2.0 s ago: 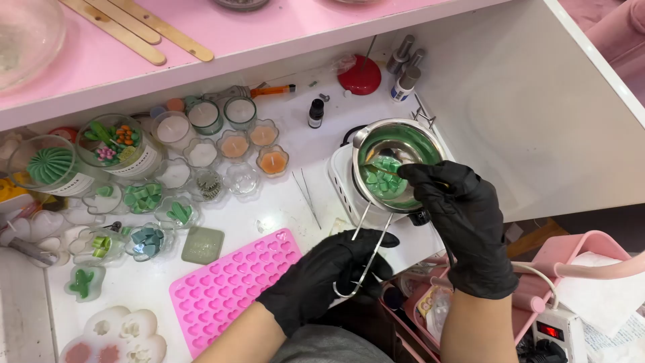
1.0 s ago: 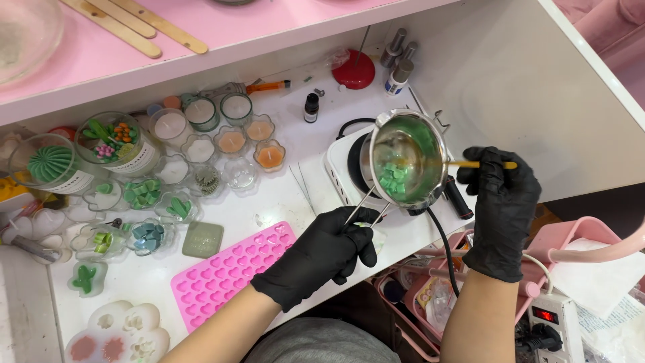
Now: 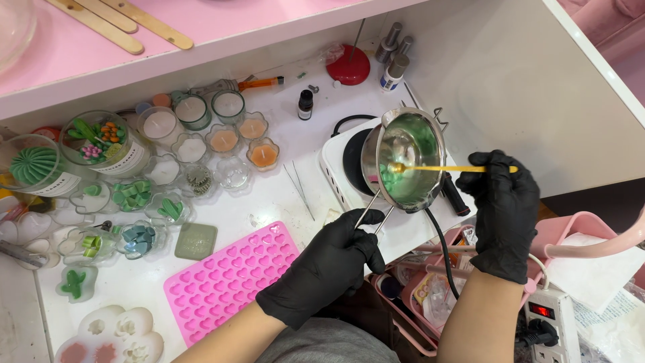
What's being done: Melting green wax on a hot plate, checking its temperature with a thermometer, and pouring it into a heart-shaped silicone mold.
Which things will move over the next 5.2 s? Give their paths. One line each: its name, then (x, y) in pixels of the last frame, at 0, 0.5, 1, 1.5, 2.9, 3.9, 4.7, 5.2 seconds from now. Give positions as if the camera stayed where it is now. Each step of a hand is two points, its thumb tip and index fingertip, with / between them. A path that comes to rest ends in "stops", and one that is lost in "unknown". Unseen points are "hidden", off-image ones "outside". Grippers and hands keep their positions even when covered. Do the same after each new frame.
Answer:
steel melting pot with wire handle: (405, 159) (402, 155) (393, 144) (388, 131) (388, 131) (379, 144) (391, 145) (389, 146)
long gold stirring spoon: (451, 168) (446, 162) (466, 150) stops
digital probe thermometer: (455, 196) (455, 196) (447, 182) (550, 170) (388, 154) (562, 153) (561, 149) (550, 152)
left hand: (371, 244)/(385, 219) (368, 236)/(380, 214) (344, 215)/(365, 214) (313, 213)/(311, 186) (335, 145)/(357, 137) (338, 225)/(338, 206) (358, 234)/(348, 209) (360, 237)/(350, 212)
right hand: (495, 158)/(477, 160) (489, 159)/(479, 155) (442, 191)/(458, 186) (543, 184)/(552, 174) (425, 163)/(421, 117) (598, 162)/(605, 135) (592, 145)/(592, 126) (582, 148)/(578, 130)

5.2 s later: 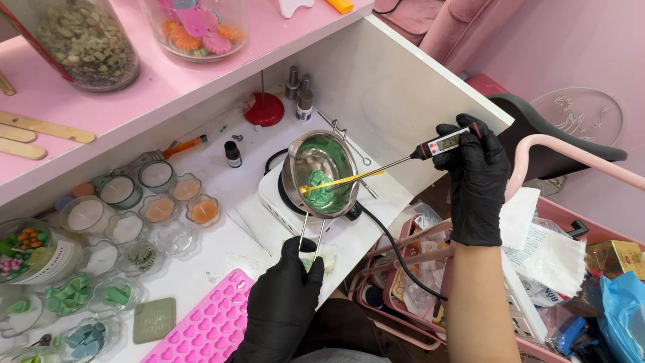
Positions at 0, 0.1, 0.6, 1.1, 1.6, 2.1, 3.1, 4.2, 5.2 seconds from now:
digital probe thermometer: (444, 143) (444, 145) (443, 144) (442, 144) (443, 144) (444, 145) (514, 160) (440, 219) (395, 192)
green-stained white tissue: (324, 261) (324, 261) (324, 261) (324, 261) (324, 261) (324, 261) (324, 261) (345, 304) (271, 277)
left hand: (320, 263)/(305, 243) (321, 262)/(305, 243) (321, 261)/(305, 242) (321, 262)/(306, 244) (322, 263)/(308, 244) (321, 263)/(308, 245) (273, 252)/(287, 245) (301, 280)/(312, 277) (288, 279)/(282, 263)
right hand: (467, 133)/(460, 119) (466, 135)/(460, 121) (465, 136)/(460, 121) (463, 134)/(456, 121) (466, 134)/(458, 122) (466, 136)/(459, 123) (545, 169)/(535, 158) (454, 197)/(450, 193) (401, 198)/(409, 186)

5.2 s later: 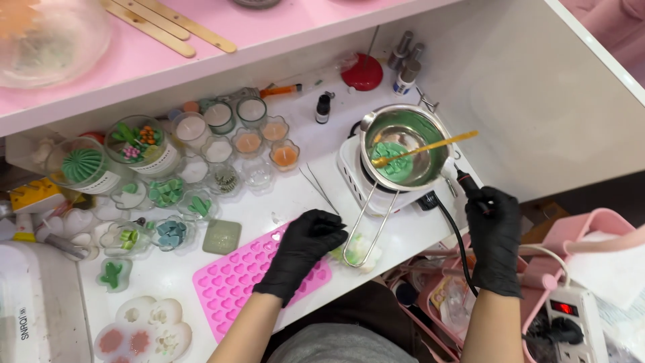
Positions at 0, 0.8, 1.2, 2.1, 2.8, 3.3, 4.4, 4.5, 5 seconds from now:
steel melting pot with wire handle: (404, 147) (404, 147) (402, 145) (414, 155) (416, 158) stops
long gold stirring spoon: (424, 148) (417, 142) (432, 159) (469, 155) (483, 148) (467, 160) (469, 165) (469, 167) (475, 176)
left hand: (340, 238)/(337, 222) (371, 217)/(394, 224) (378, 218)/(390, 220) (389, 239)/(394, 233) (389, 239)/(393, 226) (395, 234)/(394, 212) (393, 237)/(391, 217) (394, 236)/(393, 215) (398, 240)/(396, 219)
right hand: (473, 199)/(487, 188) (449, 127)/(441, 116) (452, 152)/(447, 147) (495, 145)/(492, 141) (512, 142)/(509, 139) (495, 149)/(487, 148) (502, 157)/(490, 157) (498, 161)/(488, 159) (501, 168)/(494, 167)

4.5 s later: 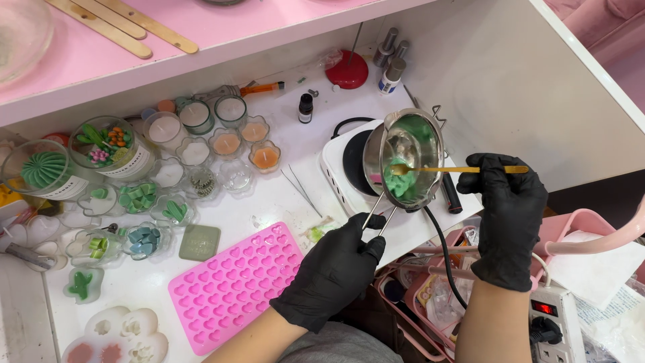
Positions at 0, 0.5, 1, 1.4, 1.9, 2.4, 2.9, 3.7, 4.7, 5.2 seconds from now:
steel melting pot with wire handle: (405, 159) (409, 161) (408, 159) (408, 158) (410, 158) (410, 159) (409, 160) (390, 150) (397, 143) (397, 143)
long gold stirring spoon: (459, 169) (465, 177) (460, 175) (459, 170) (483, 167) (460, 169) (475, 173) (451, 156) (417, 140) (421, 146)
left hand: (381, 240)/(381, 218) (386, 244)/(384, 221) (383, 241)/(382, 218) (385, 242)/(384, 220) (385, 241)/(383, 218) (384, 241)/(382, 219) (384, 241)/(382, 219) (363, 227)/(368, 220) (273, 217)/(280, 205) (271, 213)/(277, 203)
right hand: (488, 161)/(478, 160) (490, 168)/(483, 167) (491, 169)/(482, 168) (486, 162)/(482, 160) (506, 162)/(503, 159) (490, 163)/(476, 164) (499, 167)/(494, 164) (481, 160)/(481, 149) (433, 148)/(440, 138) (435, 152)/(440, 139)

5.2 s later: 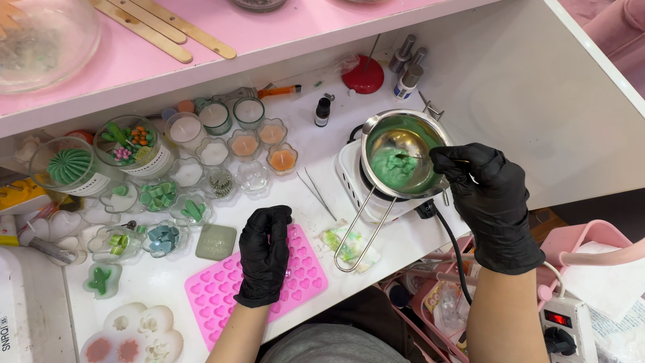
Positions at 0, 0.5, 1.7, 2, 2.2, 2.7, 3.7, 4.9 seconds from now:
long gold stirring spoon: (431, 159) (430, 179) (449, 163) (430, 157) (446, 172) (438, 174) (419, 168) (430, 167)
left hand: (279, 221)/(286, 212) (281, 221)/(287, 213) (255, 217)/(267, 211) (257, 216)/(268, 210) stops
right hand: (445, 166)/(450, 154) (440, 174)/(444, 164) (461, 152)/(457, 143) (442, 166)/(440, 153) (463, 158)/(460, 151) (456, 164)/(450, 155) (438, 165)/(431, 155) (453, 165)/(455, 154)

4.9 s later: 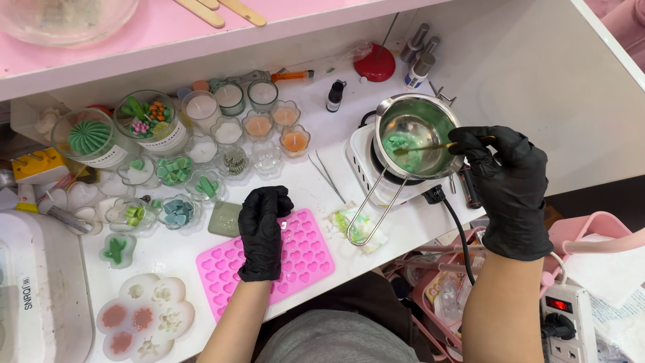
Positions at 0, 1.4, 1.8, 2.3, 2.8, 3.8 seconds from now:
long gold stirring spoon: (441, 146) (449, 147) (439, 135) (449, 146) (460, 136) (447, 138)
right hand: (465, 145)/(467, 133) (475, 139)/(467, 132) (469, 141)/(464, 127) (472, 146)/(470, 136) (482, 142)/(483, 133) (467, 139)/(468, 136)

